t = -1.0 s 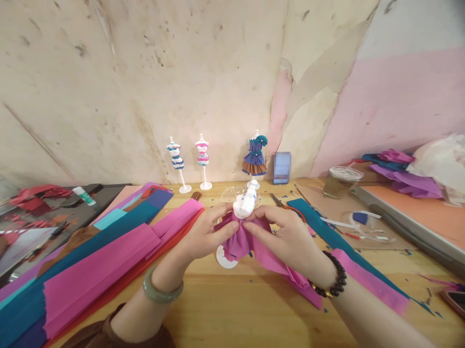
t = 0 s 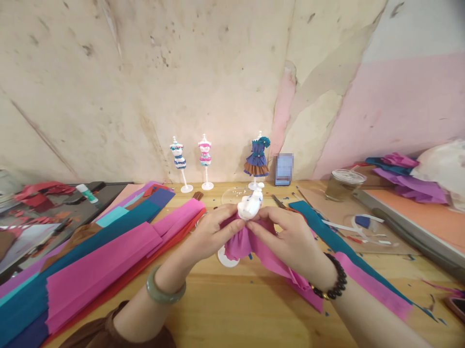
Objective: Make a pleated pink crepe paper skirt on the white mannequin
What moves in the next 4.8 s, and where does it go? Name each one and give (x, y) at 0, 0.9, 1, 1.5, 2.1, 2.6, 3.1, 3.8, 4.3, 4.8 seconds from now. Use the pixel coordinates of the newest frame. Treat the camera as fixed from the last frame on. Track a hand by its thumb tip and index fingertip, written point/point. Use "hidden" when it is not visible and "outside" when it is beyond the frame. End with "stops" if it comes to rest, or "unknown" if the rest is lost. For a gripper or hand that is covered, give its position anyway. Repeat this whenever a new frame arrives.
white miniature mannequin: (248, 208) (239, 202) (240, 202) (240, 207) (242, 207) (247, 208) (249, 207) (243, 206) stops
left hand: (245, 221)/(251, 217) (238, 216)/(243, 202) (237, 216)/(244, 201) (240, 224)/(249, 211) (239, 223)/(247, 215) (242, 224)/(248, 218) (245, 225)/(246, 223) (241, 217)/(243, 217) (244, 229)/(244, 223) (241, 218)/(246, 218)
right hand: (250, 222)/(248, 225) (251, 225)/(243, 227) (250, 225)/(243, 228) (251, 222)/(243, 225) (246, 228)/(238, 231) (248, 223)/(247, 226) (250, 221)/(250, 223) (248, 226)/(245, 224) (248, 221)/(246, 223) (248, 222)/(248, 221)

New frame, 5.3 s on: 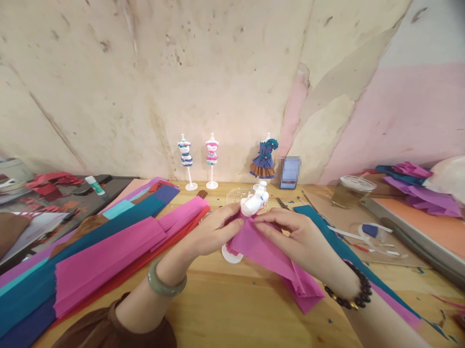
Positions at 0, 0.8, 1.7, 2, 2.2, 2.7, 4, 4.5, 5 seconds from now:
left hand: (243, 219)/(246, 223) (249, 222)/(254, 220) (259, 226)/(255, 223) (253, 219)/(253, 221) (249, 216)/(246, 221) (254, 227)/(255, 219) (247, 221)/(252, 223) stops

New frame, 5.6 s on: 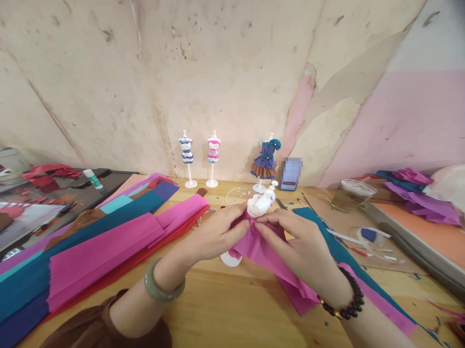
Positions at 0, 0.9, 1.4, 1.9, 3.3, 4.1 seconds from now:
left hand: (249, 221)/(251, 226) (250, 221)/(251, 227) (254, 221)/(252, 223) (256, 221)/(260, 215) (252, 217)/(264, 205) (253, 222)/(264, 201)

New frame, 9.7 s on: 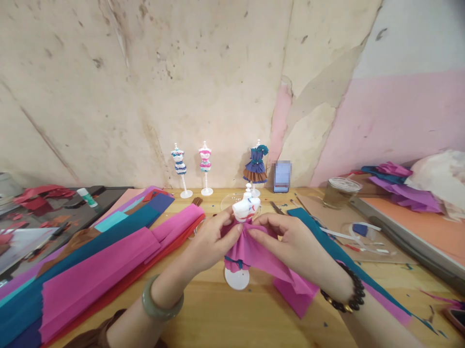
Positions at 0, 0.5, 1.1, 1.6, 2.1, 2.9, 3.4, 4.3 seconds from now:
left hand: (242, 225)/(250, 214) (244, 226)/(252, 211) (242, 225)/(250, 214) (243, 227)/(250, 219) (242, 224)/(245, 227) (237, 223)/(236, 232) (239, 224)/(239, 230) (245, 229)/(251, 218)
right hand: (251, 231)/(247, 235) (251, 228)/(247, 233) (251, 232)/(242, 234) (251, 228)/(247, 229) (251, 227)/(249, 230) (252, 227)/(249, 233) (250, 233)/(243, 234) (249, 223)/(256, 223)

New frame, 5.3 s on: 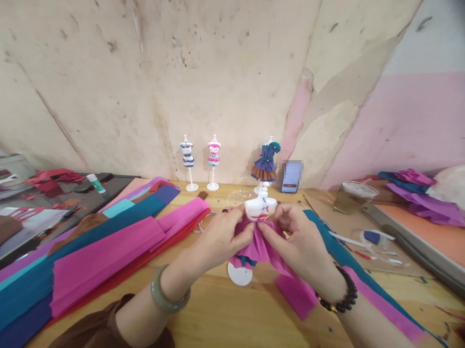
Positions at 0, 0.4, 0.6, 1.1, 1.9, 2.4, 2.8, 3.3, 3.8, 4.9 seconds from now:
white miniature mannequin: (259, 210) (260, 209) (260, 209) (261, 210) (266, 212) (263, 210) (267, 212) (265, 216) (285, 218) (310, 201)
pink crepe paper skirt strip: (262, 246) (263, 247) (264, 247) (264, 247) (269, 250) (270, 247) (272, 250) (267, 248) (287, 248) (299, 222)
left hand: (251, 226)/(254, 225) (258, 230)/(262, 215) (257, 232)/(262, 215) (255, 230)/(262, 217) (255, 233)/(260, 226) (257, 232)/(260, 208) (259, 234)/(258, 207) (255, 227)/(270, 215) (261, 225)/(258, 200) (286, 267)/(281, 280)
right hand: (260, 223)/(271, 222) (260, 220)/(272, 217) (260, 221)/(268, 210) (260, 222)/(263, 202) (260, 222)/(264, 199) (269, 218)/(262, 204) (263, 223)/(268, 196) (271, 223)/(269, 192) (287, 214)/(278, 196) (338, 185)/(303, 177)

